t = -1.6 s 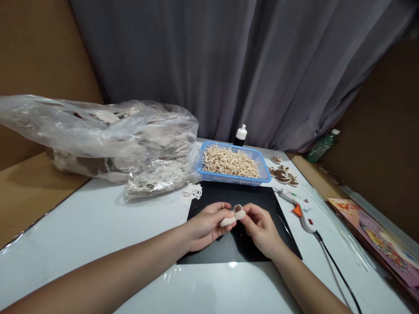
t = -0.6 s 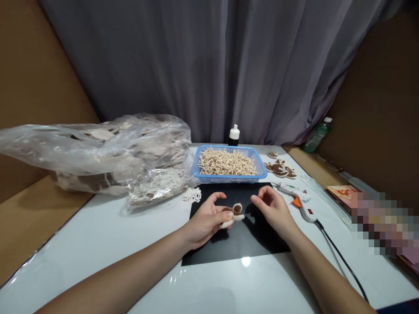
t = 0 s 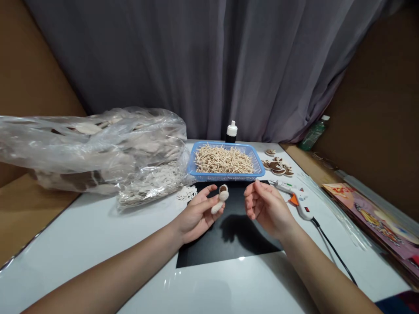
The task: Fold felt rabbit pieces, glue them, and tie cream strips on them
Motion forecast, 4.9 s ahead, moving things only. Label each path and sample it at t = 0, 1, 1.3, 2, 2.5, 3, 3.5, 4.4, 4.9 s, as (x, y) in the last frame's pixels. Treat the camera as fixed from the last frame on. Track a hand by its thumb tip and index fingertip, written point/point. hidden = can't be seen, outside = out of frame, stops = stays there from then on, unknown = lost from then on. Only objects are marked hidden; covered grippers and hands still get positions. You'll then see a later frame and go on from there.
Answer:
brown and cream felt rabbit piece: (221, 198) (217, 194) (217, 196) (220, 191) (218, 191) (215, 192) (222, 204) stops
left hand: (221, 198)/(217, 189) (218, 195)/(216, 187) (219, 198)/(216, 188) (218, 189)/(219, 187) (221, 193)/(220, 191) (217, 192)/(215, 194) (227, 207)/(221, 213) (228, 203)/(229, 209) (229, 205)/(228, 207)
right hand: (255, 180)/(246, 193) (223, 198)/(222, 199) (222, 194)/(223, 197) (225, 190)/(234, 183) (225, 190)/(228, 186) (230, 194)/(224, 199) stops

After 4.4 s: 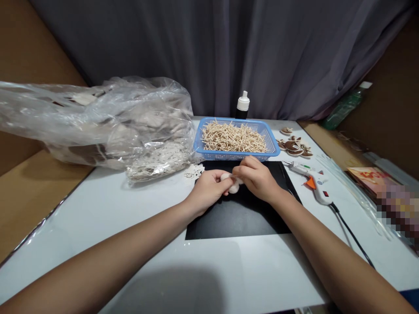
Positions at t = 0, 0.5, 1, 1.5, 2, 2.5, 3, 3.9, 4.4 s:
brown and cream felt rabbit piece: (230, 182) (229, 181) (230, 181) (231, 181) (229, 183) (232, 183) (231, 173) (227, 166) (228, 178)
left hand: (234, 182)/(235, 188) (236, 184)/(234, 186) (236, 184)/(235, 184) (236, 183)/(235, 186) (235, 185)/(234, 187) (237, 185)/(238, 181) (234, 176)/(228, 173) (227, 169)/(233, 168) (234, 176)/(235, 178)

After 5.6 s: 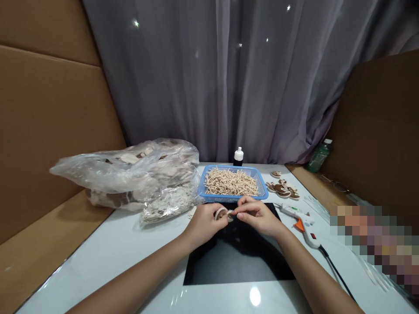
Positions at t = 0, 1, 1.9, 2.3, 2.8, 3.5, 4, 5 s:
brown and cream felt rabbit piece: (224, 214) (212, 236) (225, 226) (216, 225) (220, 233) (222, 233) (224, 234) (216, 224)
left hand: (226, 216)/(228, 218) (215, 238)/(210, 221) (226, 227)/(216, 215) (220, 226)/(212, 224) (229, 236)/(220, 232) (222, 228)/(212, 221) (227, 233)/(216, 219) (218, 237)/(216, 218)
right hand: (237, 216)/(230, 214) (221, 233)/(214, 230) (235, 224)/(235, 226) (259, 236)/(268, 248) (227, 225)/(225, 232) (230, 223)/(226, 233) (233, 218)/(228, 223) (308, 239)/(320, 252)

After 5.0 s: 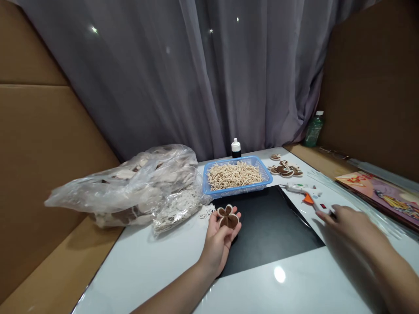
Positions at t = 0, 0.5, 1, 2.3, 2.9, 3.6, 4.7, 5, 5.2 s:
white hot glue gun with orange trigger: (309, 197) (317, 195) (279, 183) (257, 216) (250, 221) stops
left hand: (232, 228)/(226, 211) (227, 226)/(232, 206) (228, 221)/(232, 206) (232, 213)/(233, 212) (233, 214)/(234, 213) stops
right hand: (318, 210)/(332, 219) (329, 209)/(331, 213) (293, 205)/(283, 188) (263, 233)/(260, 237) (260, 237)/(268, 250) (260, 236)/(263, 246) (260, 236)/(264, 246) stops

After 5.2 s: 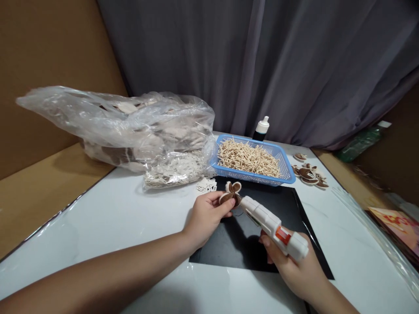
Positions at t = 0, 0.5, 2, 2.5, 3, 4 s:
brown and cream felt rabbit piece: (230, 194) (229, 193) (225, 195) (230, 196) (231, 200) (241, 222)
white hot glue gun with orange trigger: (272, 227) (283, 213) (305, 216) stops
cream string bow: hidden hidden hidden (271, 172) (255, 198) (259, 188)
left hand: (237, 199)/(237, 201) (235, 195)/(234, 196) (229, 198)/(231, 198) (233, 200)/(233, 198) (235, 202)/(235, 197) (245, 224)/(238, 213)
right hand: (263, 239)/(264, 252) (273, 225)/(266, 232) (262, 168)/(260, 167) (268, 171)/(276, 174) (258, 205)/(255, 187) (266, 196)/(266, 197)

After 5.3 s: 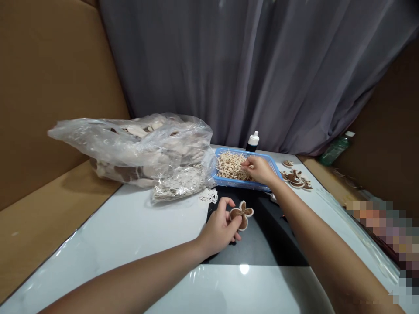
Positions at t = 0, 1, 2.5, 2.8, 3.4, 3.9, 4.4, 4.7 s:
brown and cream felt rabbit piece: (241, 215) (237, 207) (239, 217) (240, 217) (239, 212) stops
cream string bow: (243, 167) (254, 177) (241, 212) (242, 212) (242, 209) stops
left hand: (240, 215)/(234, 210) (237, 207)/(235, 203) (243, 216)/(245, 219) (244, 217)/(245, 220) (242, 213)/(242, 212) stops
right hand: (243, 167)/(244, 169) (256, 177)/(259, 173) (251, 218)/(249, 220) (251, 218)/(249, 218) (255, 206)/(258, 197) (243, 208)/(245, 203) (252, 204)/(246, 200) (246, 209)/(245, 203)

